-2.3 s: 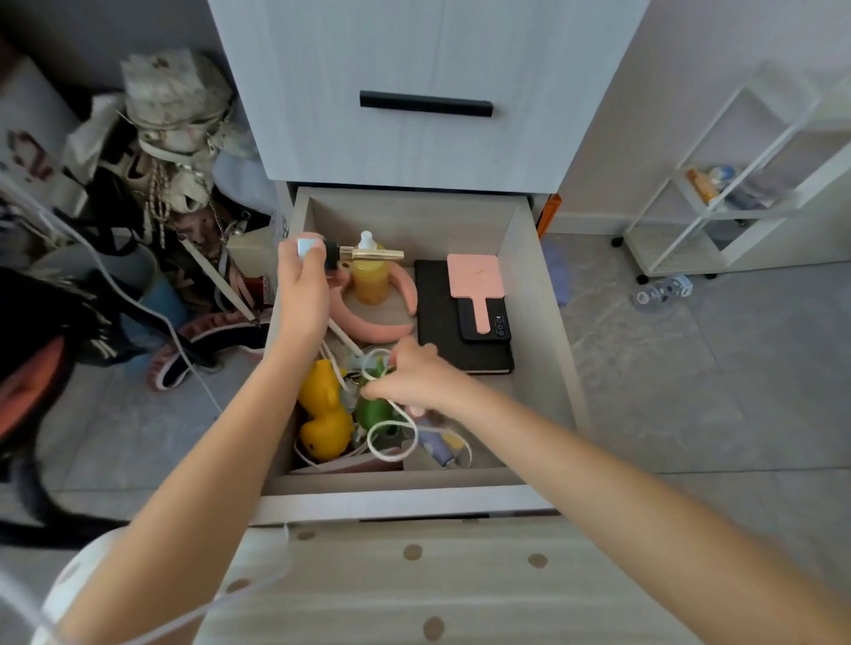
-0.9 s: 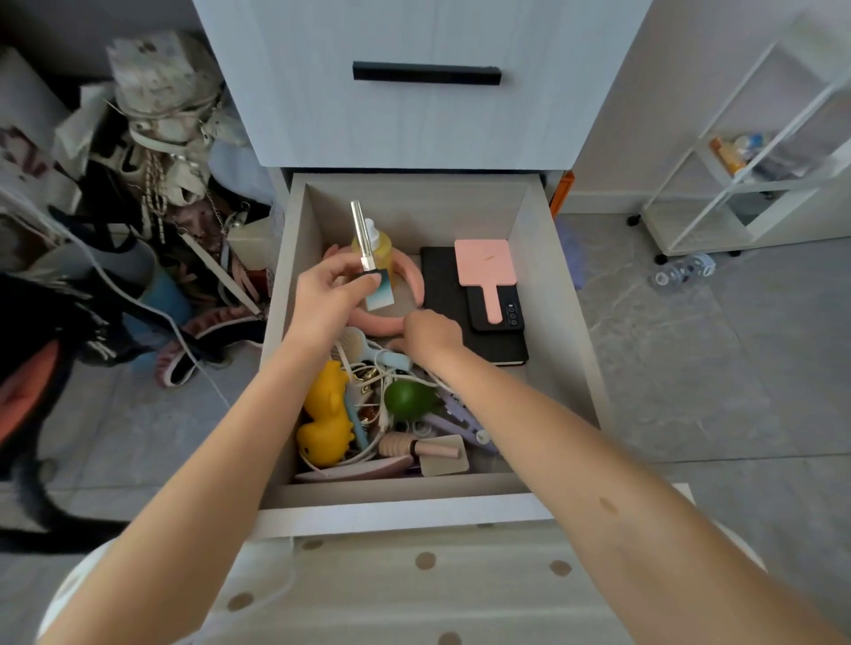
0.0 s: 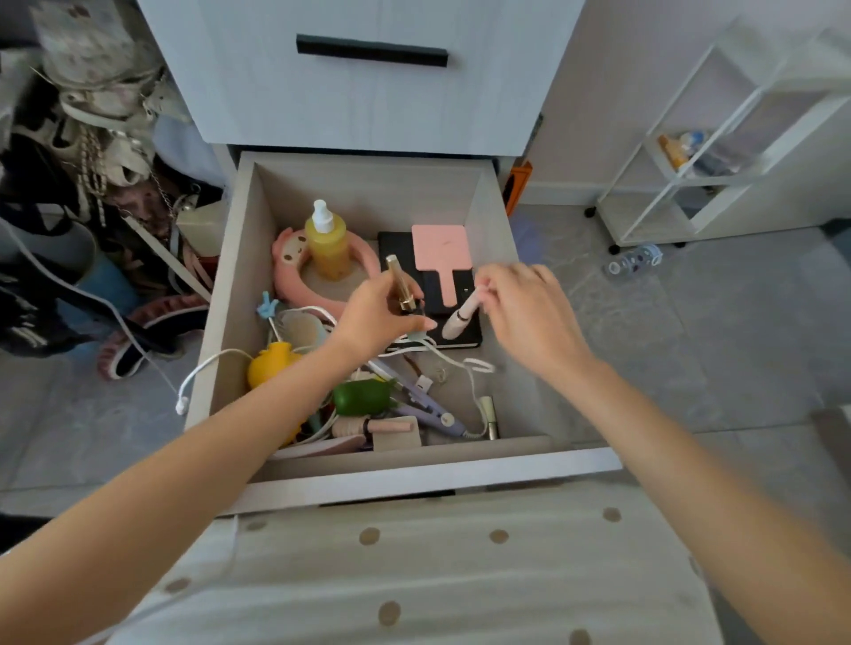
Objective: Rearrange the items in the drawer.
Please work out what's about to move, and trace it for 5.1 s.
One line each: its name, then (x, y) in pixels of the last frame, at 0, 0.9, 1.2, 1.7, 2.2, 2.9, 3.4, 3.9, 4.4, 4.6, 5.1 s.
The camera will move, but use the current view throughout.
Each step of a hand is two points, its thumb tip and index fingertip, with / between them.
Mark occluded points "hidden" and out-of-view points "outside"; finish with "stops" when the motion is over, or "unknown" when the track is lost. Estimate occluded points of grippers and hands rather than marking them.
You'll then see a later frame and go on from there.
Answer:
teal nail polish with gold cap: (404, 295) (484, 337) (488, 349) stops
pale pink nail polish bottle: (460, 318) (524, 292) (520, 293) (475, 324) (472, 352) (473, 354) (475, 344) (475, 353) stops
lavender hair straightener: (419, 399) (419, 399) (419, 399) (433, 412) (426, 417) (426, 417) (426, 417) (426, 417) (426, 410) (410, 396) (316, 305)
white cable: (425, 354) (425, 354) (425, 354) (372, 367) (341, 364) (352, 361) (352, 361) (352, 361) (435, 384) (429, 377) (330, 370)
left hand: (434, 325)/(417, 298) (455, 359)/(476, 339) (455, 356)/(467, 340) (425, 406)/(442, 398) (418, 394)/(418, 383) (420, 337)/(394, 301) (476, 361)/(464, 344) (467, 384)/(452, 368) (424, 402)/(430, 386) (402, 404)/(416, 395) (309, 292)/(297, 281)
right hand: (482, 288)/(480, 286) (569, 281)/(561, 274) (566, 281)/(559, 273) (496, 296)/(488, 294) (484, 317)/(471, 312) (504, 289)/(486, 275) (517, 287)/(501, 272) (511, 288)/(502, 274) (507, 293)/(499, 280) (511, 294)/(500, 282) (408, 345)/(406, 347)

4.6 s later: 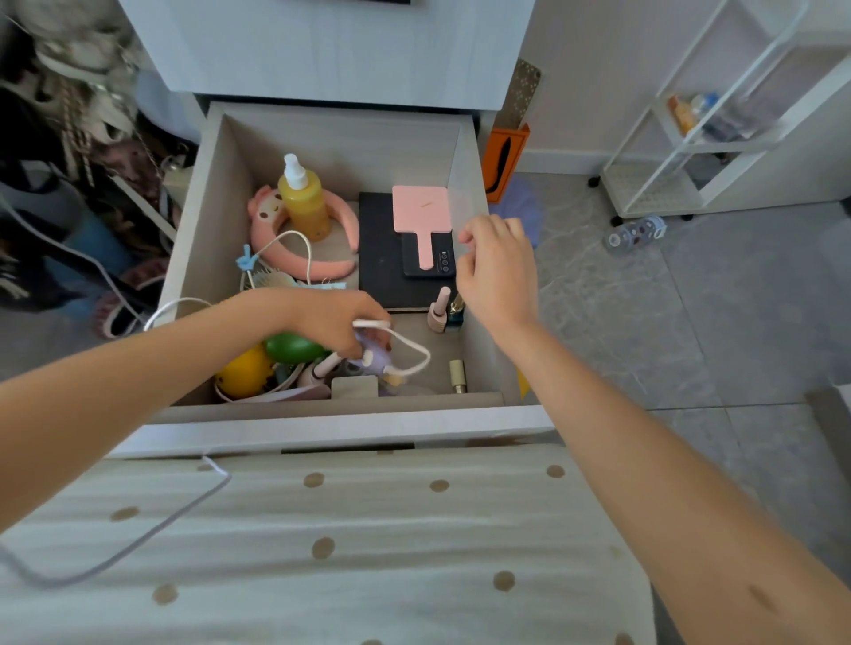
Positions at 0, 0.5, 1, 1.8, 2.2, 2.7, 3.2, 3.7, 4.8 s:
pale pink nail polish bottle: (319, 371) hidden hidden (431, 237) (413, 277) (419, 312) (422, 307) (423, 310) (416, 309)
lavender hair straightener: (372, 352) (284, 261) (308, 284) (305, 282) (305, 282) (305, 282) (305, 282) (305, 282) (263, 256)
green toy: (293, 347) (293, 347) (293, 347) (402, 326) (353, 245) (390, 256) (405, 282) stops
white cable: (379, 328) (281, 320) (281, 340) stops
left hand: (364, 360)/(379, 352) (277, 248)/(266, 237) (289, 265)/(270, 190) (401, 333)/(425, 303) (375, 269)/(353, 248) (388, 280)/(364, 227) (423, 313)/(429, 322) (411, 323)/(407, 314) (259, 290)/(294, 299)
right hand: (476, 251)/(465, 239) (363, 299)/(364, 301) (321, 384)/(320, 376) (488, 210)/(471, 209) (438, 247)/(427, 250) (423, 282)/(414, 286) (425, 286)/(416, 286) (452, 276)/(418, 263) (420, 287)/(396, 277)

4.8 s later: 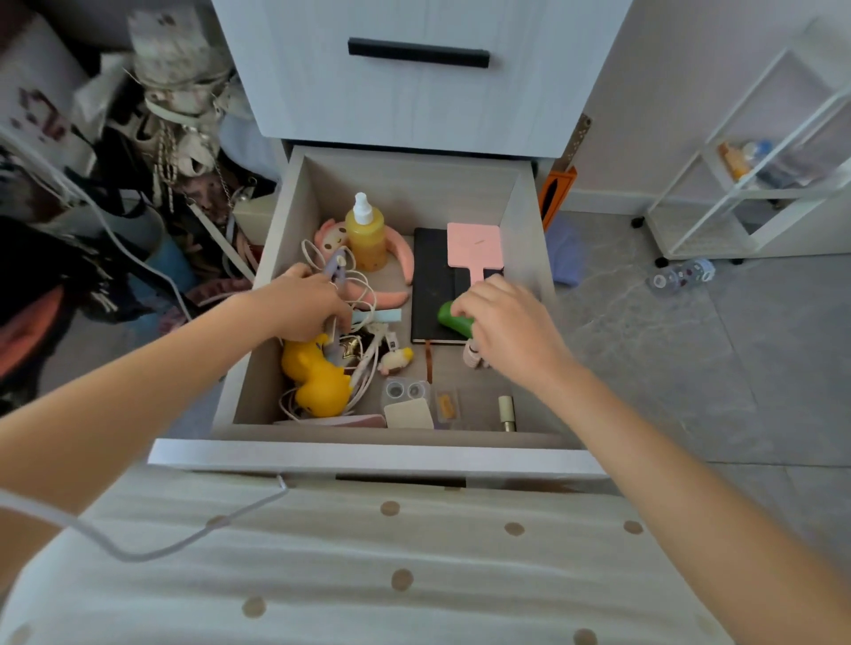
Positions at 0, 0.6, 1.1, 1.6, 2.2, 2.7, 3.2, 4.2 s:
lavender hair straightener: (332, 286) (320, 268) hidden hidden (332, 288) (315, 278) stops
yellow rubber duck: (314, 376) (303, 365) (390, 310) (381, 302) (402, 280) stops
white cable: (356, 352) (356, 352) (356, 352) (356, 352) (317, 365) (309, 376) stops
left hand: (324, 317)/(354, 327) (309, 294)/(306, 313) (319, 271)/(322, 288) (314, 298)/(357, 286) (304, 282)/(333, 282) (307, 279)/(318, 271) (304, 282)/(314, 279) (348, 334)/(345, 324)
right hand: (481, 323)/(457, 313) (312, 405)/(332, 358) (382, 322)/(417, 318) (367, 334)/(408, 280) (386, 335)/(363, 327) (373, 379)/(365, 385) (353, 388)/(334, 391) (359, 386)/(355, 375)

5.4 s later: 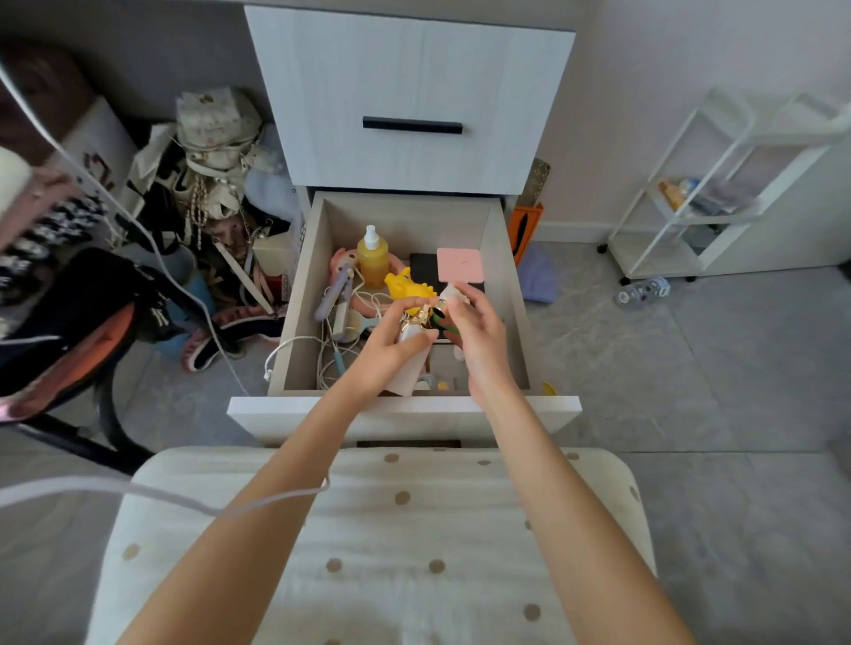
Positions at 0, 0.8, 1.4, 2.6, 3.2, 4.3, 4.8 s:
yellow rubber duck: (408, 287) (408, 287) (408, 287) (443, 238) (444, 242) (443, 242) (450, 249)
perfume bottle with gold top: (411, 348) (408, 344) (399, 329) (392, 257) (378, 269) (393, 272) (395, 266)
left hand: (437, 329)/(435, 301) (421, 328)/(412, 279) (416, 311)/(408, 277) (396, 271)/(389, 255) (388, 284)/(381, 258) (405, 306)/(370, 267) (394, 277)/(374, 240)
right hand: (449, 295)/(450, 280) (417, 297)/(409, 277) (456, 300)/(449, 284) (435, 251)/(456, 243) (436, 254)/(450, 248) (436, 254)/(450, 248) (449, 248)/(458, 230)

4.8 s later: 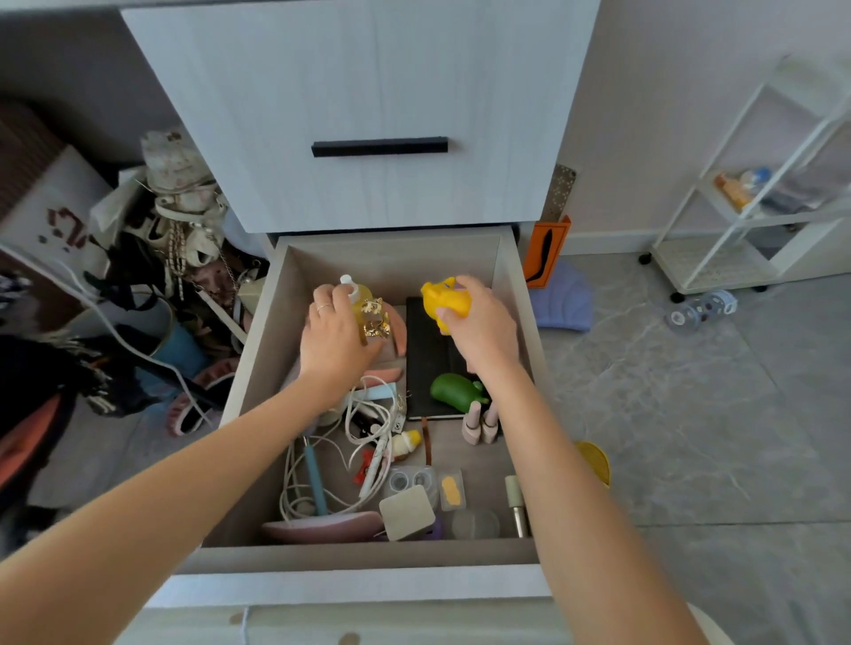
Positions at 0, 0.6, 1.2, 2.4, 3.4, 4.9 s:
yellow rubber duck: (445, 303) (443, 312) (419, 316) (424, 290) stops
perfume bottle with gold top: (376, 328) (359, 330) hidden (363, 334) stops
small white and yellow figurine bottle: (404, 443) (404, 443) (404, 443) (404, 443) (405, 440) (454, 383)
white cable: (339, 465) (339, 465) (339, 465) (339, 465) (354, 474) (342, 419)
left hand: (376, 343)/(347, 296) (362, 339)/(350, 304) (401, 343)/(400, 303) (431, 323)/(406, 296) (342, 448)/(394, 429) (378, 438)/(403, 427)
right hand: (445, 302)/(456, 275) (459, 298)/(459, 299) (441, 295)/(438, 312) (524, 268)/(522, 256) (416, 429)/(401, 433) (446, 386)/(439, 366)

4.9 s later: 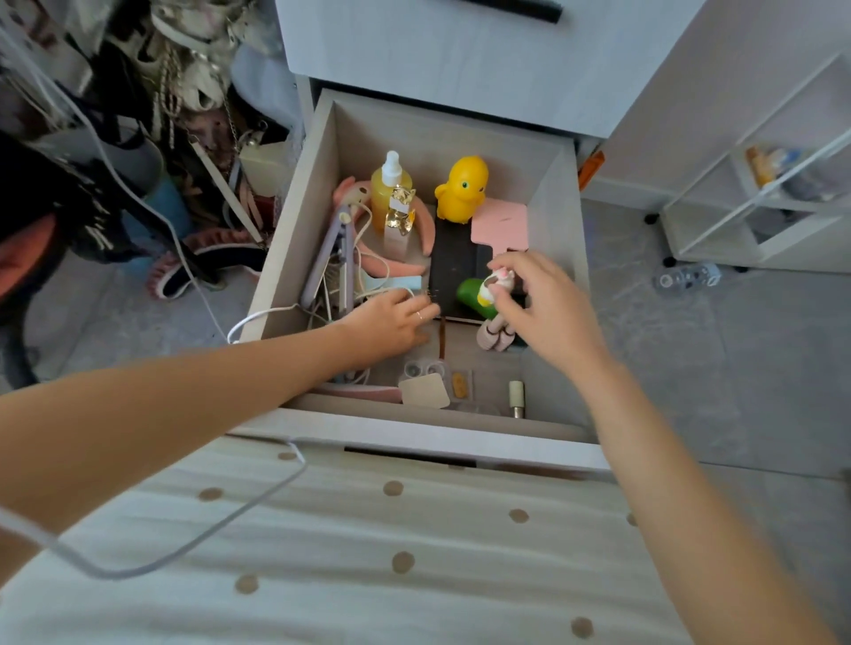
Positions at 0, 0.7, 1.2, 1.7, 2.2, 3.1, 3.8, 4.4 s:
small white and yellow figurine bottle: (495, 286) (544, 252) (551, 248) (540, 249) (469, 300) (490, 272) (490, 274) (454, 317)
black nail polish bottle: hidden (433, 313) (469, 329) (475, 329) (469, 327) (474, 332) stops
left hand: (403, 327)/(426, 322) (447, 304)/(442, 286) (457, 323)/(453, 324) (466, 344)/(469, 324) (430, 344)/(450, 328) (450, 347)/(462, 321) (492, 285)/(497, 260) (457, 330)/(462, 314)
right hand: (495, 284)/(490, 264) (580, 236)/(563, 244) (593, 233)/(573, 243) (574, 238)/(562, 249) (483, 292)/(475, 276) (504, 271)/(500, 249) (511, 288)/(495, 265) (544, 262)/(535, 228)

